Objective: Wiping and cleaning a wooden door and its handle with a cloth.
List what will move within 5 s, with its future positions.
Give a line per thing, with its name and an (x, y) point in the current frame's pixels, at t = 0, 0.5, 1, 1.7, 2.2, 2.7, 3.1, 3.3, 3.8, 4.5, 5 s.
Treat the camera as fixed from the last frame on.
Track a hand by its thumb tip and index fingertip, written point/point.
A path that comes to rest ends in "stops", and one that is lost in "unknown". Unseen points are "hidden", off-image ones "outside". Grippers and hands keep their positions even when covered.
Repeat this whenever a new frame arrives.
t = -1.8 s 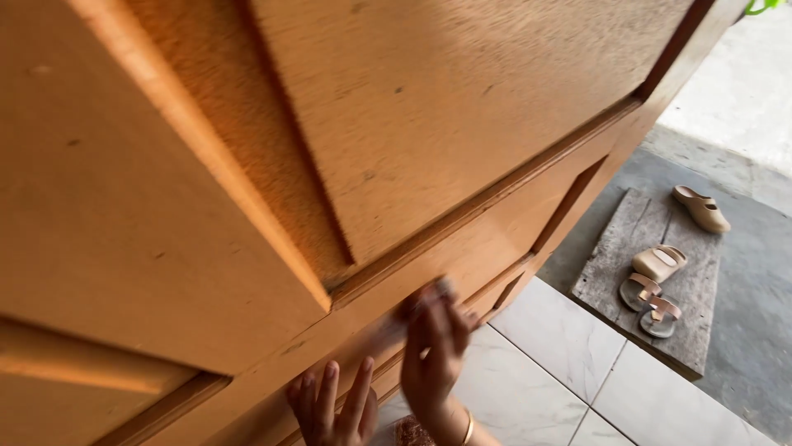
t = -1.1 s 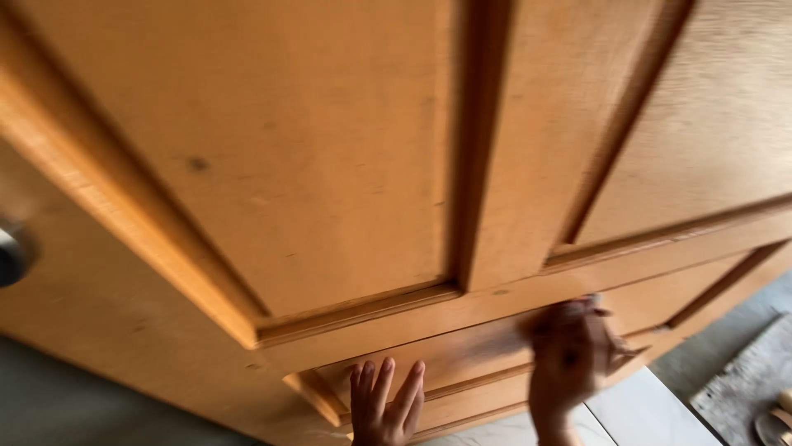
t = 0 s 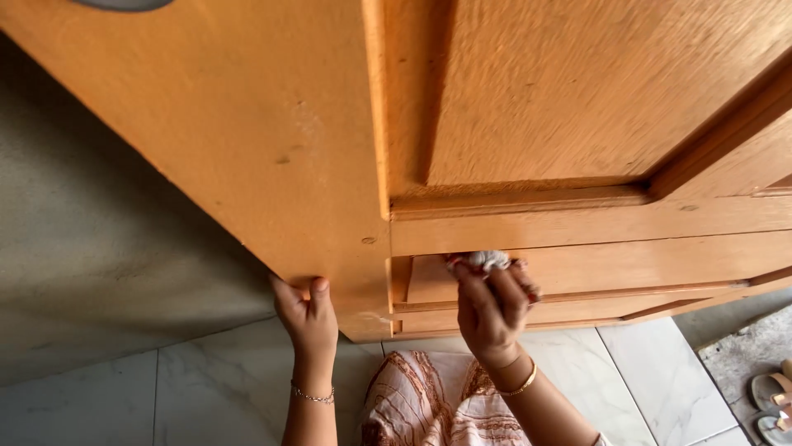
red and white patterned cloth: (488, 264) (443, 290) (430, 306) (361, 290) (359, 320) (464, 313) (477, 291) (548, 293) (603, 295) (690, 302) (688, 332)
left hand: (320, 276)/(294, 256) (329, 290)/(305, 260) (325, 288)/(309, 268) (295, 288)/(321, 266) (292, 304)/(321, 269) (310, 307)/(289, 278) (445, 325)/(451, 308) (480, 316)/(498, 298) (502, 320)/(513, 305) (536, 332)/(566, 314) (593, 354)/(635, 339)
right hand: (456, 272)/(458, 269) (421, 304)/(419, 293) (416, 321)/(410, 309) (354, 308)/(333, 305) (343, 331)/(318, 323) (461, 323)/(441, 314) (448, 308)/(454, 302) (519, 300)/(523, 303) (578, 300)/(599, 296) (704, 294)/(723, 291) (728, 328)/(744, 330)

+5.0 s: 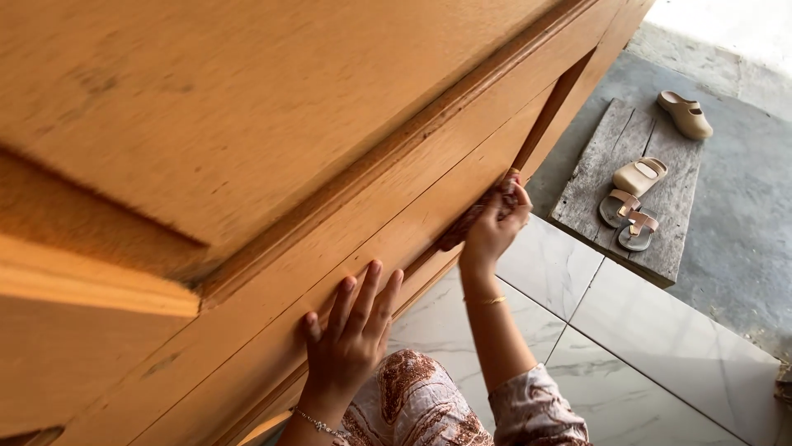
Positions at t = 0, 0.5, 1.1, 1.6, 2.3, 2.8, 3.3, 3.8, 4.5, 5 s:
red and white patterned cloth: (480, 214) (517, 209) (607, 139) (541, 201) (454, 266) (431, 248) (353, 294) (276, 340) outside outside
left hand: (392, 307)/(402, 278) (461, 282)/(481, 248) (461, 279)/(484, 245) (457, 282)/(477, 248) (425, 313)/(444, 291) (381, 339)/(381, 315) (288, 394)/(248, 400) outside outside outside
right hand: (499, 192)/(513, 184) (539, 190)/(538, 189) (637, 118)/(651, 109) (568, 172)/(562, 177) (456, 267)/(471, 258) (427, 263)/(440, 251) (335, 320)/(336, 316) (268, 370)/(253, 372) outside outside

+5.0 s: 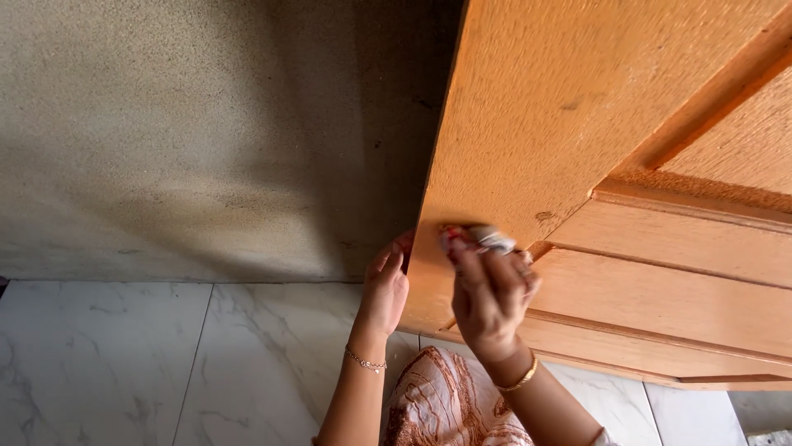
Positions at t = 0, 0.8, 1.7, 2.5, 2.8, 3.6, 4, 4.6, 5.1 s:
red and white patterned cloth: (480, 240) (444, 301) (524, 290) (689, 307) outside (704, 341) (739, 375) outside outside
left hand: (397, 248)/(418, 230) (404, 256)/(419, 231) (419, 257)/(382, 231) (596, 314)/(632, 303) (596, 312)/(629, 297) (763, 409)/outside (763, 385)/outside (754, 380)/outside (742, 378)/outside
right hand: (457, 264)/(455, 253) (436, 323)/(419, 301) (498, 303)/(501, 294) (694, 330)/(695, 324) outside (789, 362)/outside (783, 385)/(783, 385) outside outside

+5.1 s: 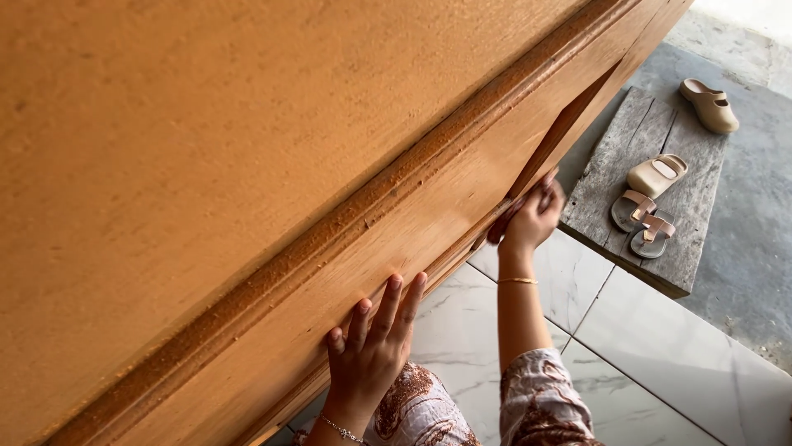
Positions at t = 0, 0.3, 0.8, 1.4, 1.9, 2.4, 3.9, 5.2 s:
red and white patterned cloth: (514, 213) (506, 231) (452, 279) (393, 308) (342, 348) (284, 334) outside outside
left hand: (408, 309)/(422, 281) (408, 310)/(424, 282) (404, 317)/(424, 296) (267, 423)/(258, 409) (231, 412)/(196, 413) (224, 416)/(187, 418) outside outside
right hand: (539, 187)/(544, 179) (531, 202)/(529, 202) (471, 260)/(472, 254) (399, 300)/(410, 287) (345, 338)/(355, 322) (284, 336)/(296, 315) outside outside

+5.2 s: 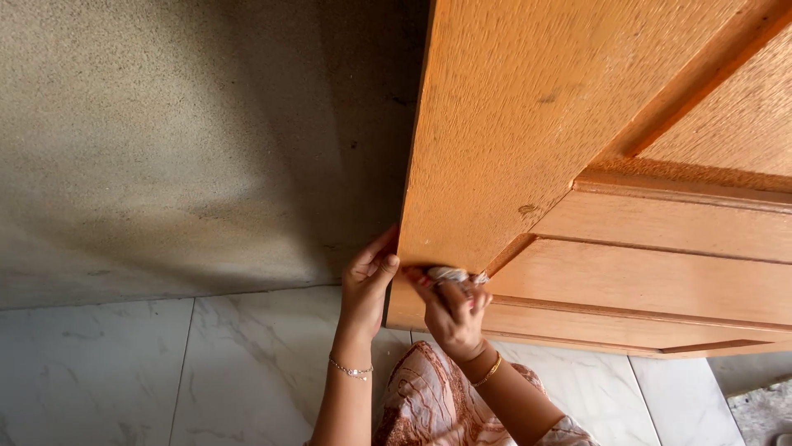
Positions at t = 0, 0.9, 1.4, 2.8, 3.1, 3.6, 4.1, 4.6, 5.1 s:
red and white patterned cloth: (445, 278) (534, 301) (634, 351) (611, 371) outside outside hidden hidden hidden
left hand: (395, 259)/(393, 231) (482, 303)/(469, 278) (612, 397)/(662, 390) (609, 353)/(667, 355) (647, 377)/(700, 375) (774, 256)/outside (721, 112)/outside unknown
right hand: (434, 292)/(416, 280) (520, 319)/(524, 305) (642, 350)/(656, 353) (638, 371)/(641, 370) outside outside unknown

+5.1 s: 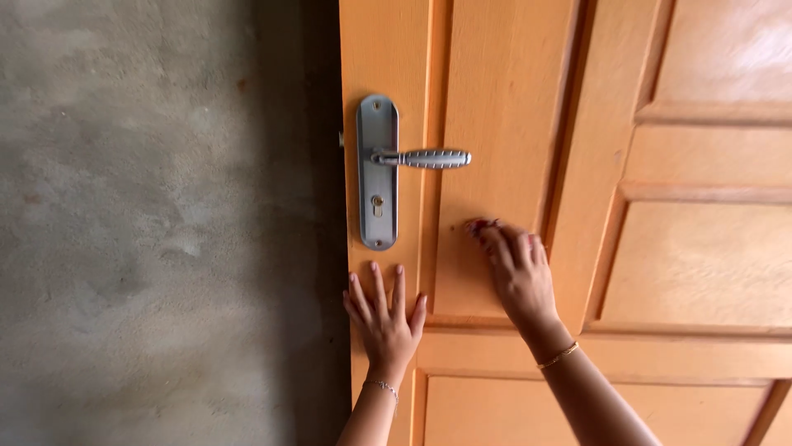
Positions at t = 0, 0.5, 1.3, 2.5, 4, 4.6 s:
red and white patterned cloth: (485, 228) (498, 220) (377, 236) (399, 226) (458, 287) (501, 277)
left hand: (422, 294)/(397, 263) (416, 304)/(392, 274) (419, 310)/(384, 285) (414, 313)/(380, 283) (409, 317)/(381, 286) (424, 329)/(379, 290)
right hand: (490, 260)/(482, 233) (488, 249)/(490, 222) (386, 262)/(362, 236) (396, 260)/(376, 234) (457, 311)/(454, 287) (497, 286)/(494, 263)

